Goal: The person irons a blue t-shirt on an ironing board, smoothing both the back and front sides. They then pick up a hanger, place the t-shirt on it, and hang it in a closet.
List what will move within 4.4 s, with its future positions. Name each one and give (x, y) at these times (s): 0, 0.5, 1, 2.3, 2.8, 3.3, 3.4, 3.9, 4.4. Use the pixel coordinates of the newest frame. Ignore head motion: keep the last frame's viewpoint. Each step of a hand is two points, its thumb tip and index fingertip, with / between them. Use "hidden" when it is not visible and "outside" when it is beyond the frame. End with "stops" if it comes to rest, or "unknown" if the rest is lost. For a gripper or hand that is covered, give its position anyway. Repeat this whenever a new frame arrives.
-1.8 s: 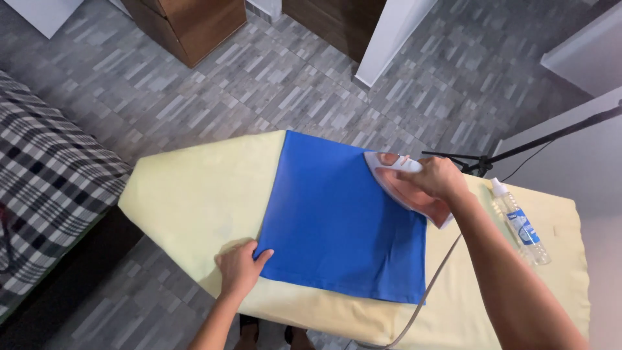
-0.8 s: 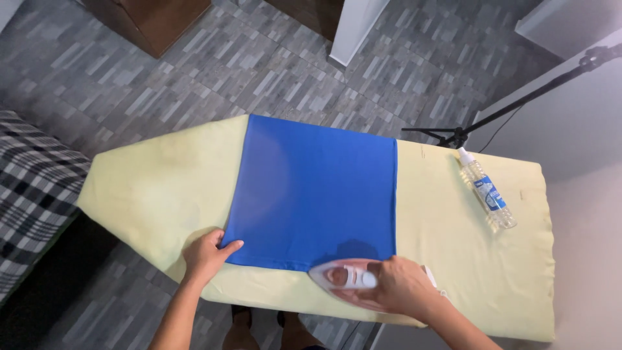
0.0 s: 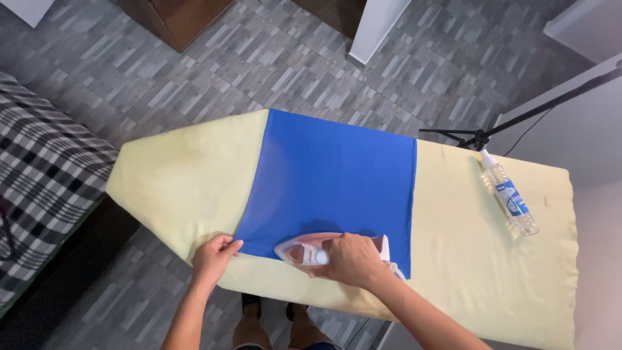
white and copper clothes iron: (332, 255) (375, 268) (521, 232) (502, 257) stops
blue t-shirt: (330, 187) (330, 187) (338, 195) (423, 66) (318, 323) outside outside (315, 260) (315, 239)
left hand: (241, 243)/(238, 244) (243, 239)/(238, 243) (252, 232)/(235, 248) (217, 5)/outside (207, 348)/(221, 330) outside/(194, 341) (205, 304)/(201, 294) (267, 188)/(258, 196) (197, 184)/(178, 188)
right hand: (313, 272)/(330, 256) (381, 270)/(384, 261) (510, 246)/(511, 249) outside outside outside outside (405, 237)/(406, 254) (414, 254)/(426, 257)

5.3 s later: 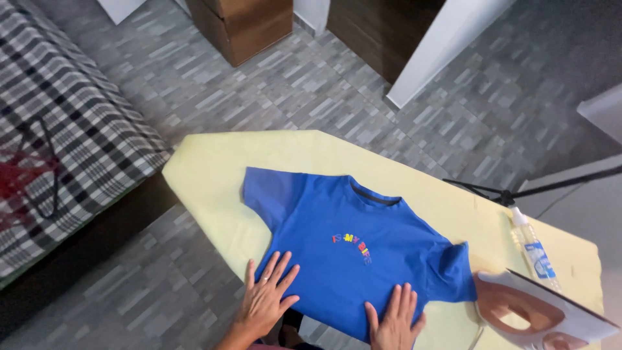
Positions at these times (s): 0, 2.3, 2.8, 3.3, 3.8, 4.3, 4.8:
black plastic hanger: (41, 167) outside (26, 148) (40, 153) outside outside (83, 131)
right hand: (367, 305)/(399, 287) outside/(7, 166) (32, 182)/(38, 174) (35, 185)/(52, 181) outside (12, 192)/(18, 189) (75, 175)/(82, 179)

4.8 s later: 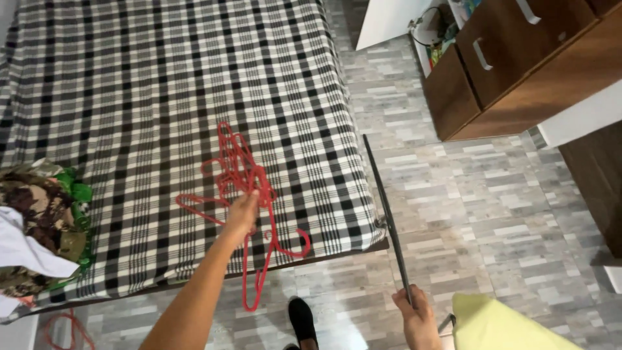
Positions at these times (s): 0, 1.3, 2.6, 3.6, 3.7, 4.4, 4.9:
black plastic hanger: (389, 222) outside outside outside outside outside outside
red plastic hanger: (264, 241) (269, 161) stops
left hand: (255, 190)/(255, 205) outside outside outside outside outside outside
right hand: (397, 297)/(398, 301) outside outside outside outside outside outside

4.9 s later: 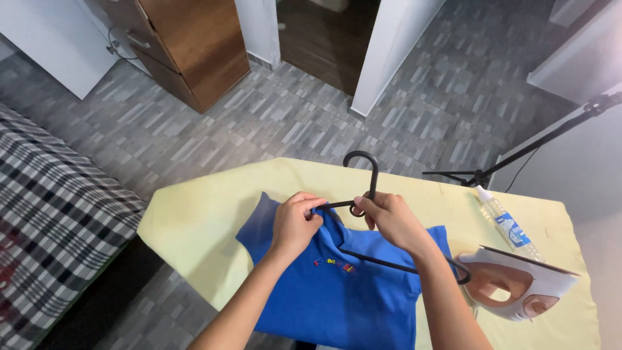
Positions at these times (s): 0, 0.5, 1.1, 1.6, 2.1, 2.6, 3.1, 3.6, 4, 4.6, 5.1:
blue t-shirt: (340, 282) (324, 288) (297, 331) (262, 326) (226, 319) (111, 322) (5, 298) outside outside (103, 219) outside
black plastic hanger: (367, 226) (354, 234) (328, 331) (246, 301) (136, 266) outside outside outside outside (57, 127) outside
left hand: (317, 218)/(327, 202) (312, 223)/(320, 206) (287, 310)/(303, 300) (199, 302)/(218, 289) (109, 272)/(99, 291) (14, 265)/(31, 265) outside outside outside outside outside
right hand: (357, 202)/(356, 219) (353, 208)/(348, 225) (327, 286)/(314, 273) (320, 295)/(316, 291) (303, 268)/(308, 250) (153, 314)/(178, 295) (163, 267)/(169, 265) (59, 252)/(63, 213) (25, 227)/(12, 200) (64, 148)/(80, 130) outside

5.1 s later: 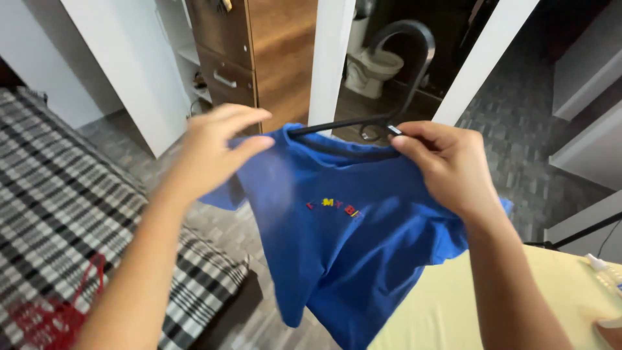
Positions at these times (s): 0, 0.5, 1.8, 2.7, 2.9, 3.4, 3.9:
blue t-shirt: (340, 228) (230, 179) (248, 88) (283, 48) (273, 45) (227, 22) outside
black plastic hanger: (379, 128) (243, 81) (276, 24) outside outside outside outside
left hand: (267, 140)/(269, 118) (210, 81)/(211, 76) (255, 19)/(256, 20) (202, 55)/(199, 51) (187, 77)/(185, 74) outside outside
right hand: (400, 138)/(398, 133) (335, 175)/(347, 170) (331, 66)/(342, 54) (335, 19)/(346, 31) (316, 13)/(323, 20) outside outside

